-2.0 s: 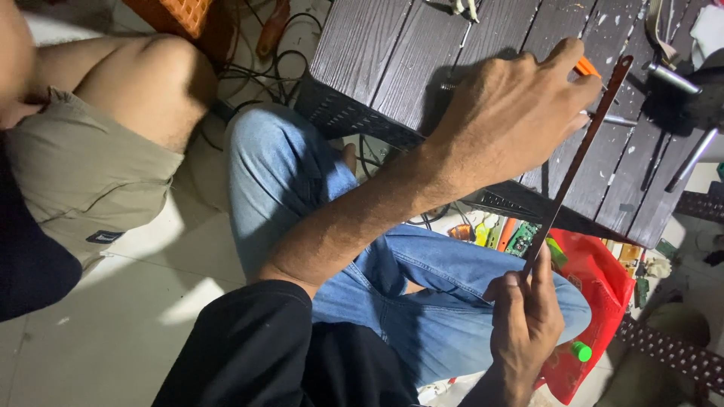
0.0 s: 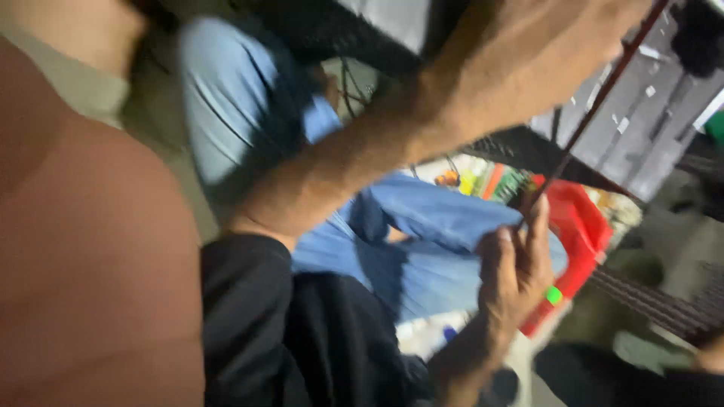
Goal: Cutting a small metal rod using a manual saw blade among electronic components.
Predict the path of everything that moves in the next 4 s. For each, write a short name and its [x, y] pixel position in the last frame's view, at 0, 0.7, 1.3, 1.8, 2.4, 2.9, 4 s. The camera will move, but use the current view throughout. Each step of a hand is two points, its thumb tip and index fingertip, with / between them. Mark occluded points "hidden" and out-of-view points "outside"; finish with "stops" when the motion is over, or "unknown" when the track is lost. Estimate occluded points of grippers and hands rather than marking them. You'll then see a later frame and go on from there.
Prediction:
orange hacksaw blade: [597, 104] [559, 113] [555, 107] [585, 73] [586, 74] [562, 89] [569, 100]
small silver metal rod: hidden [592, 59] [575, 60] [631, 35] [646, 58] [644, 73] [631, 71]
right hand: [498, 239]/[536, 202] [505, 236]/[528, 195] [505, 255]/[546, 200] [524, 224]/[565, 162] [506, 212]/[548, 163] [496, 206]/[535, 164] [502, 220]/[534, 178]

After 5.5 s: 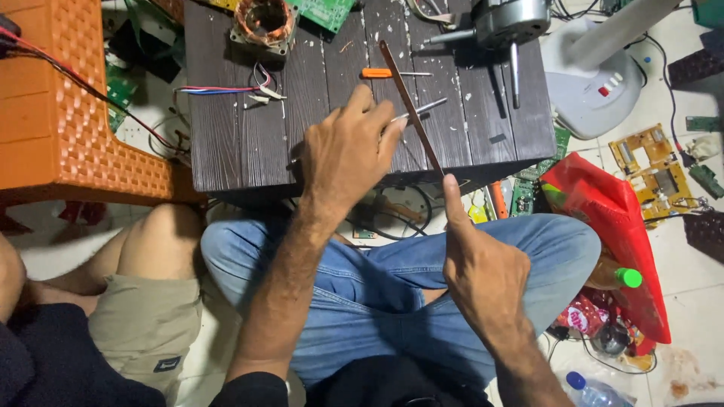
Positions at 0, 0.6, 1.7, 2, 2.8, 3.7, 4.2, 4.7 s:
orange hacksaw blade: [412, 110] [390, 68] [407, 67] [398, 47] [428, 103] [421, 90] [430, 123] [454, 117]
small silver metal rod: [412, 113] [412, 109] [423, 105] [425, 106] [429, 107] [426, 104] [422, 95] [428, 89]
left hand: [398, 121]/[383, 124] [392, 120]/[380, 116] [407, 117]/[389, 124] [406, 120]/[389, 125] [414, 120]/[397, 123] [411, 112]/[395, 120] [407, 116]/[387, 119] [416, 100]/[395, 101]
right hand: [456, 233]/[450, 181] [437, 193]/[430, 137] [443, 202]/[434, 133] [431, 179]/[423, 110] [460, 227]/[453, 168] [458, 225]/[453, 152] [450, 235]/[448, 173] [456, 238]/[465, 172]

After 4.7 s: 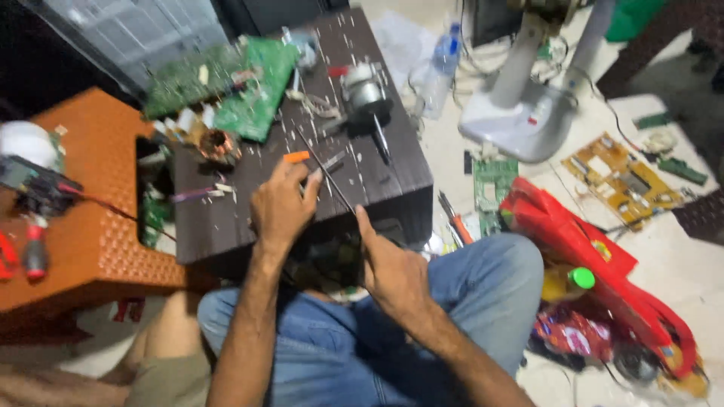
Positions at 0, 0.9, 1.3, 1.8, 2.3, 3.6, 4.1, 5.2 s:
orange hacksaw blade: [330, 179] [324, 184] [321, 185] [363, 158] [371, 133] [312, 159] [294, 139] [320, 161]
small silver metal rod: [325, 167] [318, 171] [316, 173] [310, 222] [338, 377] [318, 159] stops
left hand: [317, 176]/[308, 181] [311, 182]/[302, 184] [309, 183]/[301, 186] [303, 228]/[288, 231] [320, 380]/[308, 370] [308, 167]/[302, 173] [305, 167]/[302, 176] [308, 163]/[306, 172]
right hand: [368, 256]/[355, 209] [369, 251]/[353, 216] [368, 252]/[352, 219] [393, 239]/[381, 195] [410, 241]/[408, 193] [364, 227]/[346, 191] [345, 211]/[325, 169] [365, 237]/[347, 191]

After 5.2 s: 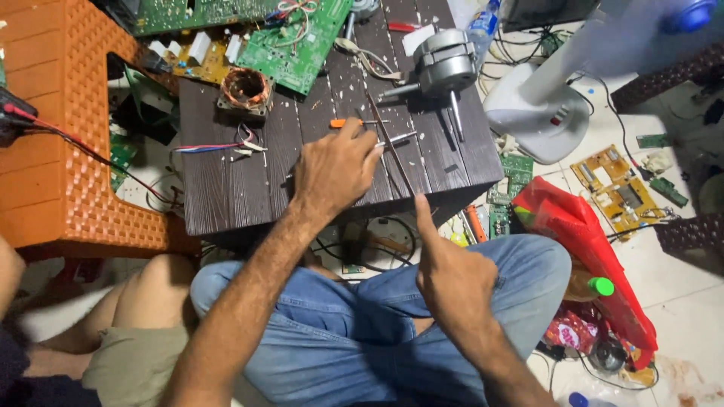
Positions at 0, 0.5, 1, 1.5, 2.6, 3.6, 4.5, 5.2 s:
orange hacksaw blade: [391, 145] [382, 136] [373, 111] [371, 97] [377, 129] [369, 117] [367, 117] [368, 128]
left hand: [378, 144]/[366, 153] [374, 147]/[363, 155] [375, 146]/[368, 143] [379, 141]/[374, 135] [380, 133]/[371, 132] [371, 144]/[364, 140] [368, 145]/[361, 142] [368, 140]/[359, 135]
right hand: [428, 249]/[420, 190] [415, 230]/[404, 171] [419, 210]/[406, 156] [415, 192]/[402, 140] [425, 231]/[416, 178] [405, 189]/[396, 142] [410, 203]/[398, 154] [408, 175]/[418, 130]

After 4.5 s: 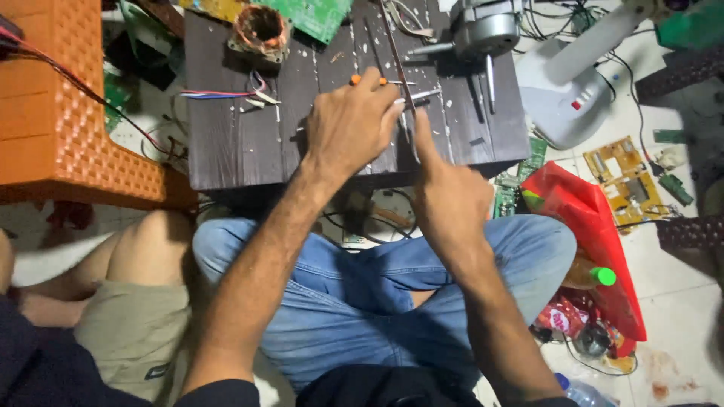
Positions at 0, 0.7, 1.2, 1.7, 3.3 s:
orange hacksaw blade: [399, 66] [401, 78] [413, 101] stops
right hand: [429, 172]/[426, 115] [436, 139]/[456, 89] unknown

